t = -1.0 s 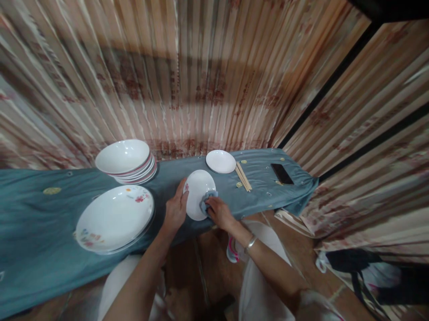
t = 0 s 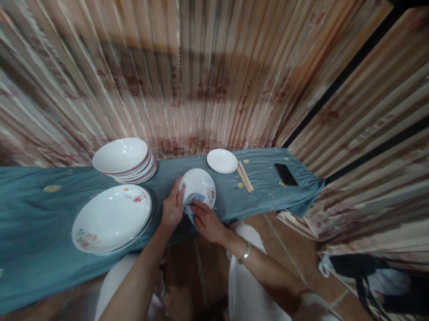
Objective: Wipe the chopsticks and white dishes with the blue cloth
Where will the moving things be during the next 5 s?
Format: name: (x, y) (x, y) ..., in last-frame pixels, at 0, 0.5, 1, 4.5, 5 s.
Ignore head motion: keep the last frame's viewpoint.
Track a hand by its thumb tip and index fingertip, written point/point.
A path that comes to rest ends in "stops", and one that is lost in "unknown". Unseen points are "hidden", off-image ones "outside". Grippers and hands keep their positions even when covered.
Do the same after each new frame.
light blue cloth: (193, 203) (204, 210) (213, 209) (208, 171) (199, 182)
white floral plate: (198, 192) (198, 195) (203, 197) (195, 182) (186, 182)
left hand: (182, 190)/(182, 178) (183, 192)/(175, 184) (200, 211)/(201, 206) (183, 184)/(186, 186) (181, 193)/(176, 187)
right hand: (195, 217)/(186, 207) (205, 218)/(200, 215) (214, 212)/(210, 210) (210, 169)/(209, 162) (201, 181)/(204, 175)

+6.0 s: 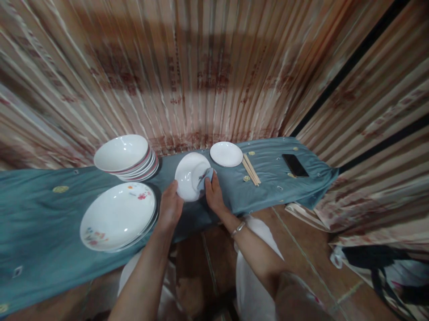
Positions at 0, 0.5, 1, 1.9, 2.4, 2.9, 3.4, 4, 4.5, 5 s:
light blue cloth: (206, 177) (208, 171) (202, 162) (219, 168) (226, 165) (209, 168) (209, 174) (211, 174) (210, 175) (206, 180)
white floral plate: (193, 177) (198, 178) (198, 178) (201, 177) (211, 177) (199, 183) (195, 183) (193, 183) (192, 181) (189, 177)
left hand: (178, 179)/(184, 178) (187, 181)/(189, 183) (188, 182)/(190, 183) (186, 183)/(190, 183) (199, 192)/(200, 189) (184, 181)/(185, 179) (182, 183)/(180, 183) (178, 183)/(177, 184) (173, 183)/(175, 184) (170, 179)/(174, 177)
right hand: (208, 178)/(211, 169) (209, 175)/(212, 159) (200, 177)/(197, 160) (222, 165)/(215, 163) (230, 159)/(224, 154) (211, 171)/(208, 157) (211, 173)/(208, 159) (214, 172)/(213, 164) (213, 174)/(214, 165) (208, 183)/(212, 170)

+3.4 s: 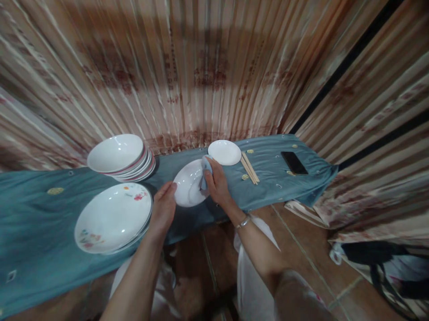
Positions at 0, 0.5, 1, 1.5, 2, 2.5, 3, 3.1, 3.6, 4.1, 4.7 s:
light blue cloth: (206, 173) (208, 173) (208, 174) (204, 179) (196, 189) (190, 191) (188, 187) (189, 185) (196, 176) (204, 179) (203, 188)
white floral plate: (192, 183) (190, 182) (189, 180) (186, 177) (180, 173) (179, 173) (185, 175) (187, 175) (195, 178) stops
left hand: (178, 183)/(176, 183) (174, 183)/(173, 184) (169, 183)/(171, 184) (166, 179)/(170, 177) (160, 179)/(167, 170) (161, 176)/(167, 168) unknown
right hand: (208, 173)/(205, 158) (211, 172)/(210, 163) (211, 174)/(212, 164) (205, 182)/(210, 169) (192, 199)/(199, 181) (186, 209)/(185, 189) (187, 207)/(177, 192) (187, 203)/(181, 187) (191, 190)/(194, 170) (199, 187)/(203, 172) (198, 200)/(198, 184)

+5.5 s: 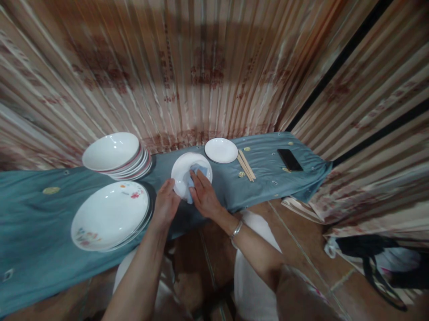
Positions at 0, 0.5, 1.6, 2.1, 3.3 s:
light blue cloth: (194, 177) (201, 174) (197, 195) (211, 193) hidden
white floral plate: (192, 176) (191, 176) (195, 175) (212, 172) (228, 145)
left hand: (176, 179)/(178, 180) (178, 178)/(181, 178) (178, 177)/(180, 180) (203, 181)/(199, 177) (224, 162)/(231, 160)
right hand: (190, 189)/(190, 172) (198, 181)/(199, 167) (200, 200)/(194, 187) (215, 186)/(208, 185) unknown

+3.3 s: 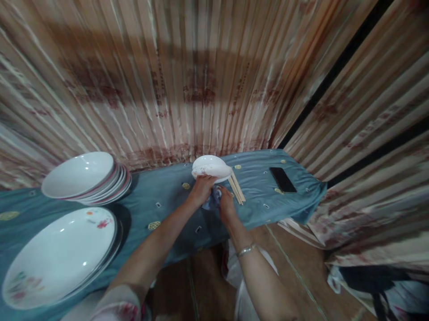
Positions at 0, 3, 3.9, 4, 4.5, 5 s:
light blue cloth: hidden hidden (130, 246) (151, 241) (207, 222) (180, 218)
white floral plate: (60, 255) (54, 267) (39, 276) (69, 269) (159, 243) (166, 238)

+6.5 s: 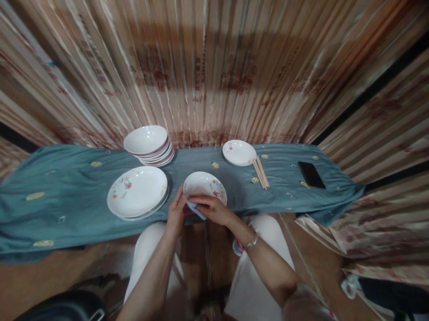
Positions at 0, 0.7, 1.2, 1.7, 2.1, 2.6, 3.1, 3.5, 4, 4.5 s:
light blue cloth: (195, 208) (191, 191) (203, 180) (210, 187) (211, 196) (208, 202) (199, 200) (196, 195) (199, 190) (207, 189)
right hand: (197, 208)/(185, 201) (192, 195)/(185, 181) (201, 189)/(196, 177) (209, 193)/(204, 183) (211, 202)/(207, 190) (209, 211)/(203, 199) (204, 211)/(191, 201) (201, 204)/(188, 192) (200, 198)/(193, 186) (205, 197)/(200, 185)

